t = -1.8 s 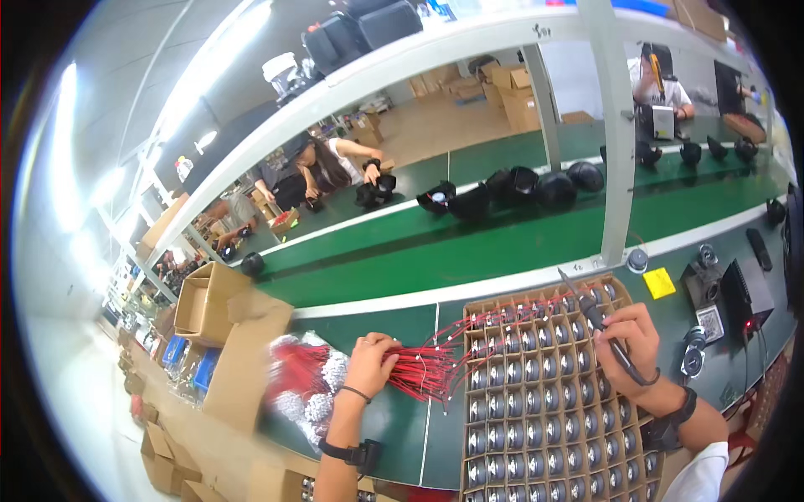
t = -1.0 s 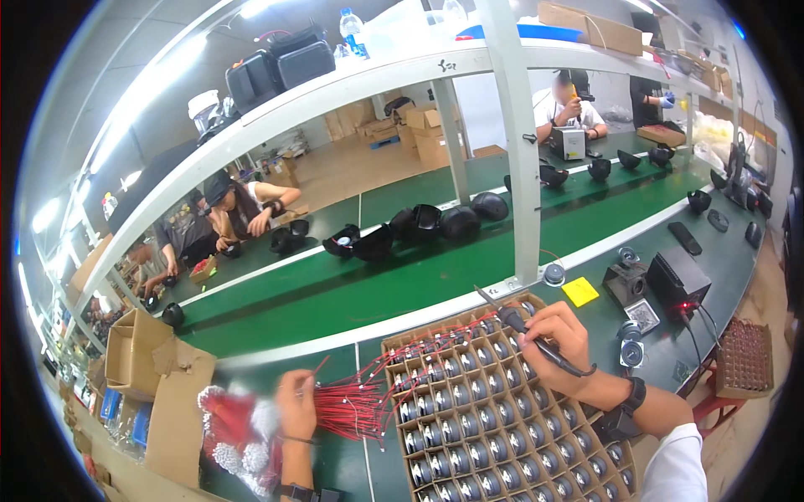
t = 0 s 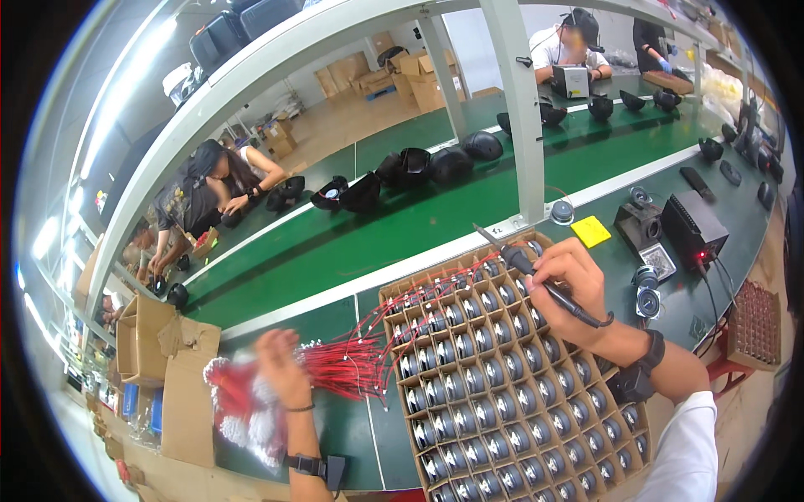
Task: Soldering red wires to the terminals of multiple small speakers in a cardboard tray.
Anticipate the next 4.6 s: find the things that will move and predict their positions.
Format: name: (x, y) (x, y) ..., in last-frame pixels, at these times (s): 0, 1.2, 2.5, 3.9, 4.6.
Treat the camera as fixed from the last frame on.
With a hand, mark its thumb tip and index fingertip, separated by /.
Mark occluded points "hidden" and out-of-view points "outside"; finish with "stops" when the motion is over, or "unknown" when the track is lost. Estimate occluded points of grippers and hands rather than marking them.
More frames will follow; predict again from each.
red wire lead with white connector: hidden (257, 338) (291, 342) (279, 342) (421, 359)
left hand: (278, 337)/(276, 330) (271, 340)/(273, 336) (284, 340)/(277, 328) (276, 343)/(283, 338) (415, 361)/(415, 354)

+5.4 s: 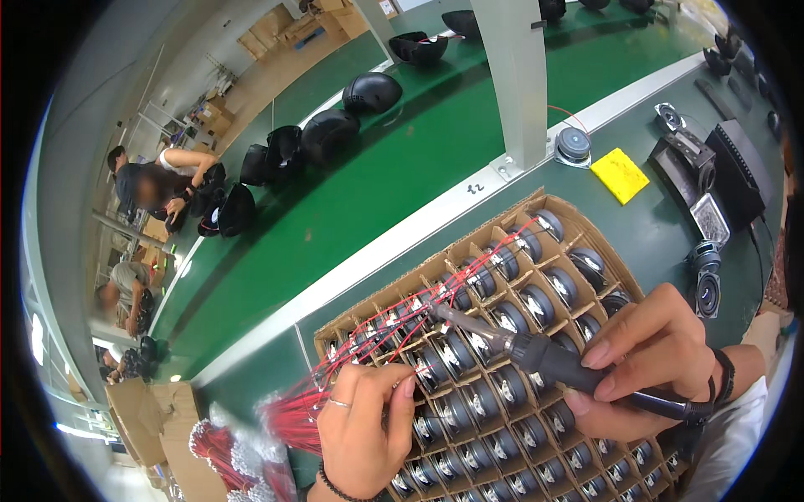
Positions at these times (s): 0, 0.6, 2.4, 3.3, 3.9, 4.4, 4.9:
black soldering iron: (550, 360) (548, 371) (533, 393) stops
left hand: (402, 381)/(405, 373) (409, 378)/(409, 370) (412, 382)/(415, 368) (413, 382)/(418, 368) (415, 382)/(418, 368) stops
right hand: (569, 399)/(604, 384) (562, 406)/(604, 394) (572, 435)/(570, 427) (567, 437)/(564, 430) (569, 436)/(566, 428) (565, 439)/(562, 432) (559, 430)/(563, 430)

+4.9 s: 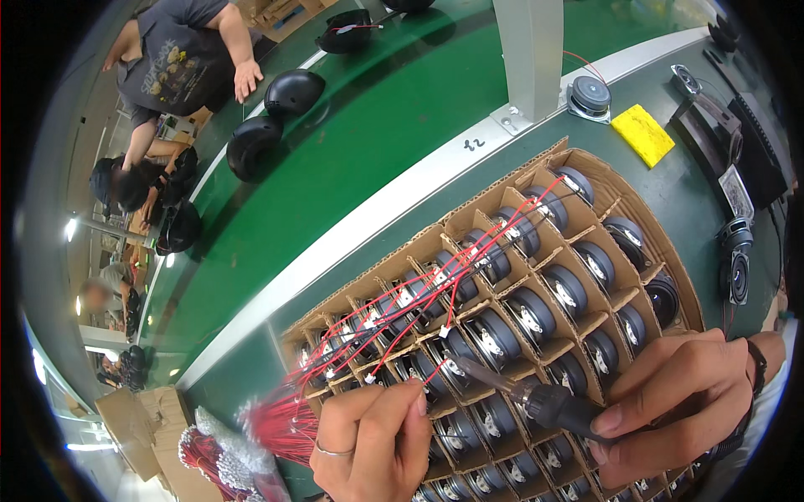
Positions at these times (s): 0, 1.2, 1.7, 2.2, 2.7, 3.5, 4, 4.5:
red wire lead with white connector: (425, 384) (429, 381) (432, 382) (426, 382) (431, 381) (434, 374) stops

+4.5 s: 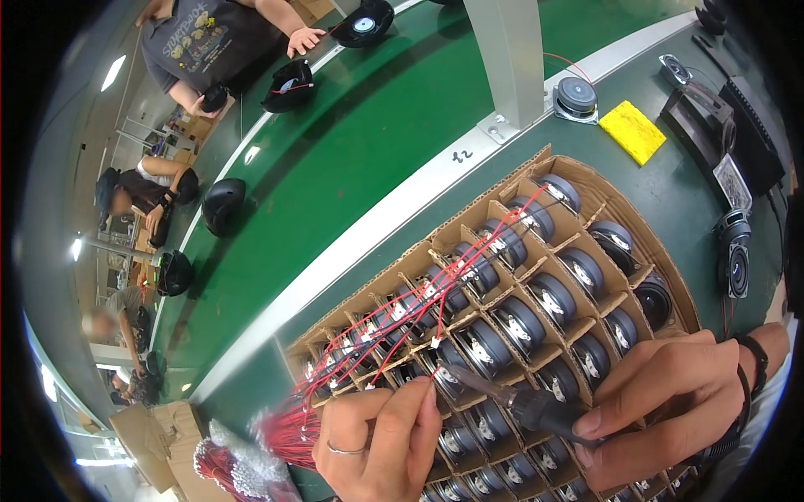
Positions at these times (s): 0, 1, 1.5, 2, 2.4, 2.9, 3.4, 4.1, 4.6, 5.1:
black soldering iron: (546, 413) (546, 412) (558, 410) (570, 399) (574, 392) (574, 386) (576, 387) stops
red wire lead with white connector: (432, 379) (432, 379) (432, 379) (432, 380) (430, 382) (431, 380) (430, 381) (410, 396) (400, 399) (410, 399)
left hand: (422, 391)/(422, 381) (422, 390)/(419, 383) (425, 392)/(426, 381) (426, 395)/(426, 383) (424, 396)/(424, 384) (425, 395)/(425, 383) (424, 395)/(424, 383) (425, 426)/(409, 397) (408, 428)/(412, 411) (383, 436)/(412, 403)
right hand: (591, 457)/(584, 463) (586, 456)/(584, 457) (608, 458)/(601, 456) (594, 453)/(630, 447) (593, 436)/(619, 440) (617, 427)/(621, 430) (593, 440)/(621, 432) (599, 445)/(627, 438) (593, 449)/(622, 434) (594, 442)/(623, 436)

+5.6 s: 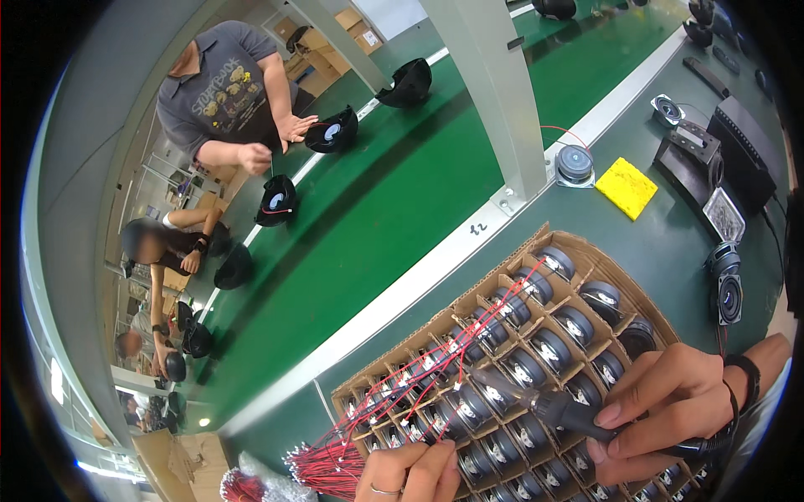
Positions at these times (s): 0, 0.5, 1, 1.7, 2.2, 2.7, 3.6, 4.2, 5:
black soldering iron: (567, 414) (567, 422) (569, 423) (555, 442) (555, 445) stops
right hand: (588, 456)/(604, 450) (597, 455)/(604, 452) (590, 458)/(616, 452) (580, 477)/(606, 468) (583, 484)/(590, 480) (580, 481)/(588, 481) (580, 479)/(592, 479) (581, 483)/(597, 478) (579, 485)/(588, 481)

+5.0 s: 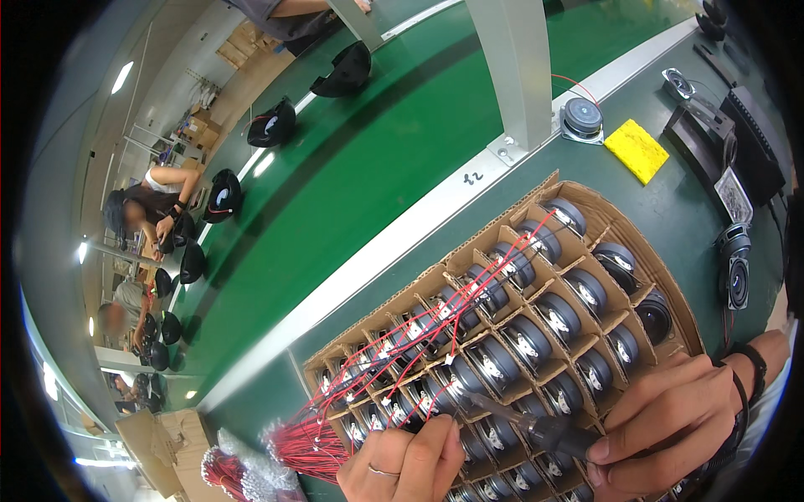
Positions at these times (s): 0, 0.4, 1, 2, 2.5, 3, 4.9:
right hand: (592, 481)/(606, 479) (591, 480)/(609, 477) (593, 482)/(608, 478) (593, 477)/(618, 471) (595, 477)/(620, 472) (594, 475)/(620, 471) (599, 466)/(625, 468)

